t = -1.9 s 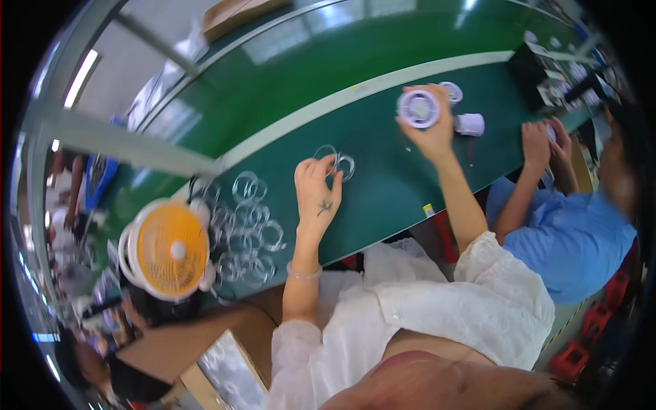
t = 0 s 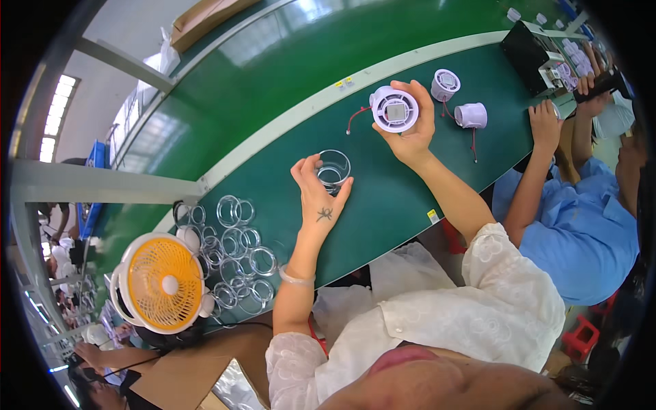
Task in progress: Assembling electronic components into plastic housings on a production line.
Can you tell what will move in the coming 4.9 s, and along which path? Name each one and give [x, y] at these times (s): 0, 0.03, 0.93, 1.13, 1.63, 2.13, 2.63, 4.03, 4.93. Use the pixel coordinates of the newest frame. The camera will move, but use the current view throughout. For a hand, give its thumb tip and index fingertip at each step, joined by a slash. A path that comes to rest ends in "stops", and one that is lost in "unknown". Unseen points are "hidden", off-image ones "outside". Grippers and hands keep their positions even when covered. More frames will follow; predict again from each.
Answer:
lilac fan motor module with red wire: [395, 110] [392, 110] [362, 122] [360, 134] [364, 148] [360, 140] [354, 154] [324, 196] [297, 190]
clear plastic cylindrical housing: [332, 169] [331, 169] [323, 169] [322, 165] [332, 165] [337, 169] [338, 166] [324, 196] [296, 191]
left hand: [347, 179]/[314, 154] [347, 179]/[314, 154] [343, 176]/[316, 166] [340, 175]/[322, 155] [338, 177]/[324, 152] [320, 174]/[323, 157] [328, 172]/[327, 163] [377, 199]/[349, 161] [337, 185]/[308, 150]
right hand: [370, 126]/[409, 83] [370, 126]/[409, 82] [374, 105]/[353, 121] [363, 122]/[360, 117] [344, 157]/[348, 154] [342, 153]/[346, 150] [338, 165]/[341, 164] [366, 150]/[343, 156] [342, 182]/[322, 155]

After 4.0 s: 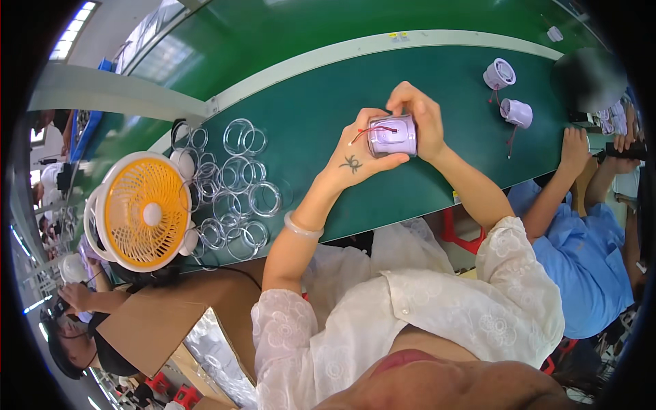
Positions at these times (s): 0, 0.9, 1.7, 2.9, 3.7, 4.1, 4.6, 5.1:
lilac fan motor module with red wire: [394, 135] [355, 118] [387, 57] [276, 29] stops
lilac fan motor module with red wire: [499, 74] [499, 74] [499, 74] [499, 74] [407, 66] [395, 75] [399, 84] [398, 76]
clear plastic cylindrical housing: [391, 136] [352, 119] [384, 55] [279, 34] stops
clear plastic cylindrical housing: [244, 138] [244, 138] [242, 134] [327, 97] [339, 104] stops
left hand: [409, 162]/[386, 116] [373, 135]/[345, 92] [291, 120]/[281, 101] [345, 115]/[353, 100] [357, 115]/[323, 85] [358, 119]/[327, 86] [356, 120]/[327, 86] [362, 121]/[317, 85]
right hand: [417, 107]/[385, 107] [374, 135]/[365, 98] [415, 48]/[389, 57] [496, 123]/[493, 87] [427, 45]/[390, 49] [393, 95]/[407, 57] [394, 98]/[408, 60] [423, 64]/[380, 72]

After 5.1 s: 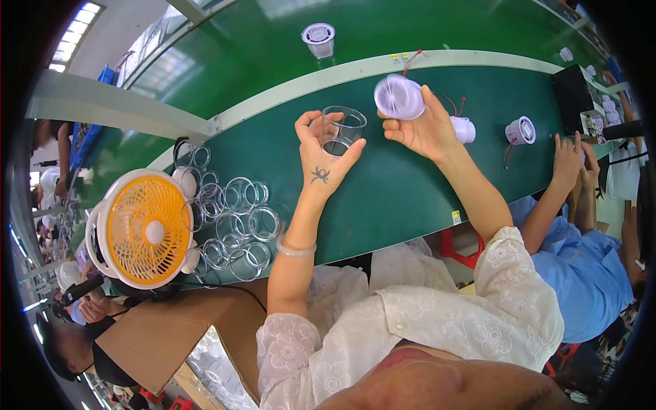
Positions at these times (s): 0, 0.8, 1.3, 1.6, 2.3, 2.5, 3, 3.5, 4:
lilac fan motor module with red wire: [399, 97] [407, 99] [384, 127] [383, 124] [388, 131] [382, 140] [374, 140] [382, 158] [381, 168]
clear plastic cylindrical housing: [341, 130] [348, 129] [351, 141] [352, 139] [368, 142] [369, 146] [357, 151] [372, 162] [371, 171]
left hand: [363, 143]/[319, 106] [366, 147]/[341, 129] [364, 150]/[358, 122] [358, 136]/[355, 126] [351, 146]/[342, 147] [354, 149]/[347, 149] [393, 171]/[362, 120] [403, 178]/[368, 130] [403, 191]/[379, 143]
right hand: [424, 86]/[382, 94] [401, 110]/[418, 78] [382, 138]/[380, 107] [380, 132]/[377, 105] [370, 158]/[364, 115] [368, 157]/[362, 117] [397, 145]/[381, 110] [398, 119]/[382, 140] [405, 137]/[380, 131]

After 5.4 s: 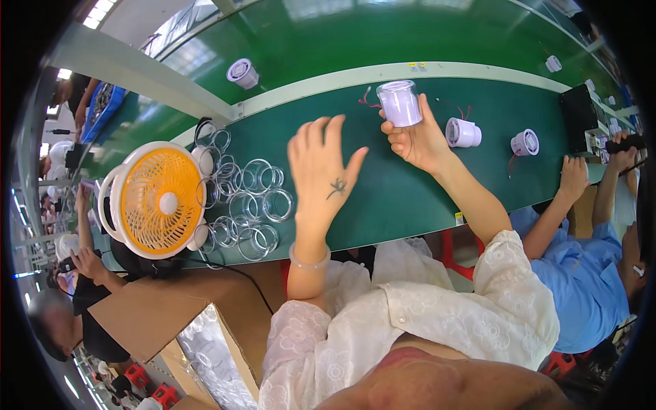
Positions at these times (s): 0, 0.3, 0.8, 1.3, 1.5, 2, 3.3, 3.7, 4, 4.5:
lilac fan motor module with red wire: [400, 105] [395, 107] [394, 37] [381, 42] stops
lilac fan motor module with red wire: [463, 133] [463, 133] [463, 133] [456, 131] [437, 101] [416, 103] [418, 97] [412, 114] [406, 113] [400, 106]
clear plastic cylindrical housing: [399, 101] [394, 104] [396, 43] [381, 48] stops
clear plastic cylindrical housing: [262, 176] [262, 176] [287, 149] [343, 114] [347, 118] [347, 121] [357, 121] [367, 125] [381, 136] [365, 122]
left hand: [360, 149]/[341, 118] [304, 165]/[284, 143] [313, 162]/[328, 131] [368, 139]/[390, 123] [366, 133]/[346, 98] [366, 134]/[332, 104] [371, 133]/[331, 111] [379, 142]/[368, 122] [387, 155]/[387, 123] [374, 134]/[358, 105]
right hand: [424, 94]/[381, 110] [414, 95]/[375, 115] [395, 51]/[396, 17] [461, 151]/[444, 116] [437, 121]/[426, 90] [422, 121]/[413, 83] [431, 96]/[401, 95] [410, 111]/[409, 104] [400, 110]/[404, 105] [399, 120]/[393, 106]

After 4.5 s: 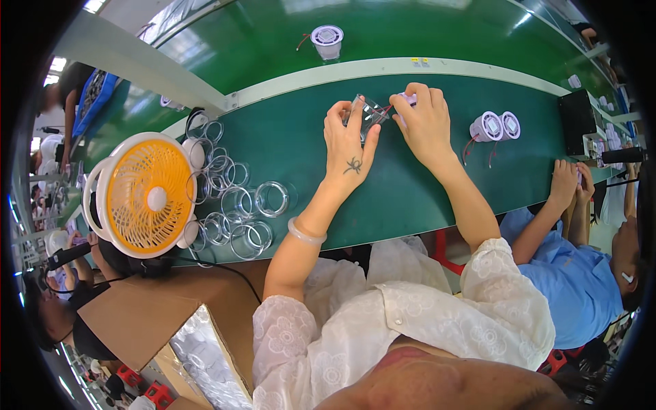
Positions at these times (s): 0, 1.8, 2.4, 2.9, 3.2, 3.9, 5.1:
lilac fan motor module with red wire: [406, 101] [403, 154] [403, 159] [381, 132] [390, 120] [388, 71] [375, 30]
lilac fan motor module with red wire: [486, 127] [486, 127] [486, 127] [486, 127] [486, 127] [486, 127] [415, 93]
clear plastic cylindrical housing: [368, 116] [399, 154] [400, 158] [378, 132] [386, 121] [384, 71] [375, 36]
clear plastic cylindrical housing: [272, 198] [272, 198] [272, 198] [272, 198] [272, 198] [268, 196] [349, 132]
left hand: [375, 129]/[360, 99] [408, 180]/[388, 143] [405, 189]/[392, 144] [397, 155]/[361, 109] [381, 151]/[343, 107] [285, 204]/[268, 191] [364, 143]/[341, 103]
right hand: [401, 116]/[396, 101] [424, 115]/[396, 114] [455, 155]/[392, 112] [393, 149]/[382, 113] [394, 136]/[393, 91] [392, 69]/[394, 54] [412, 112]/[431, 65]

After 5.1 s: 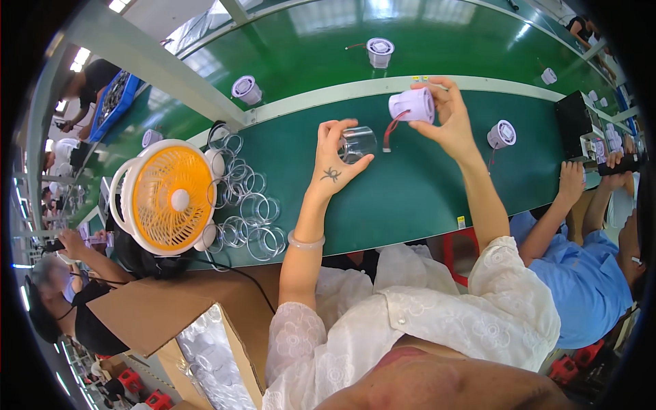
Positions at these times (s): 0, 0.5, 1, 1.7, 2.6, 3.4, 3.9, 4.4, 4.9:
lilac fan motor module with red wire: [412, 106] [405, 138] [414, 136] [411, 125] [401, 146] [399, 146] [402, 169] [402, 173] [398, 165]
clear plastic cylindrical housing: [357, 145] [352, 144] [343, 136] [347, 135] [375, 151] [389, 149] [398, 169] [399, 173] [396, 165]
left hand: [370, 154]/[349, 118] [344, 144]/[354, 121] [305, 128]/[348, 116] [318, 133]/[348, 128] [388, 165]/[383, 145] [371, 155]/[353, 139] [407, 191]/[391, 161] [406, 198]/[391, 161] [402, 182]/[387, 143]
right hand: [411, 124]/[427, 80] [402, 151]/[415, 118] [431, 112]/[397, 119] [418, 116]/[390, 125] [397, 151]/[394, 140] [408, 148]/[393, 127] [420, 142]/[388, 141] [426, 170]/[387, 142] [416, 144]/[392, 142]

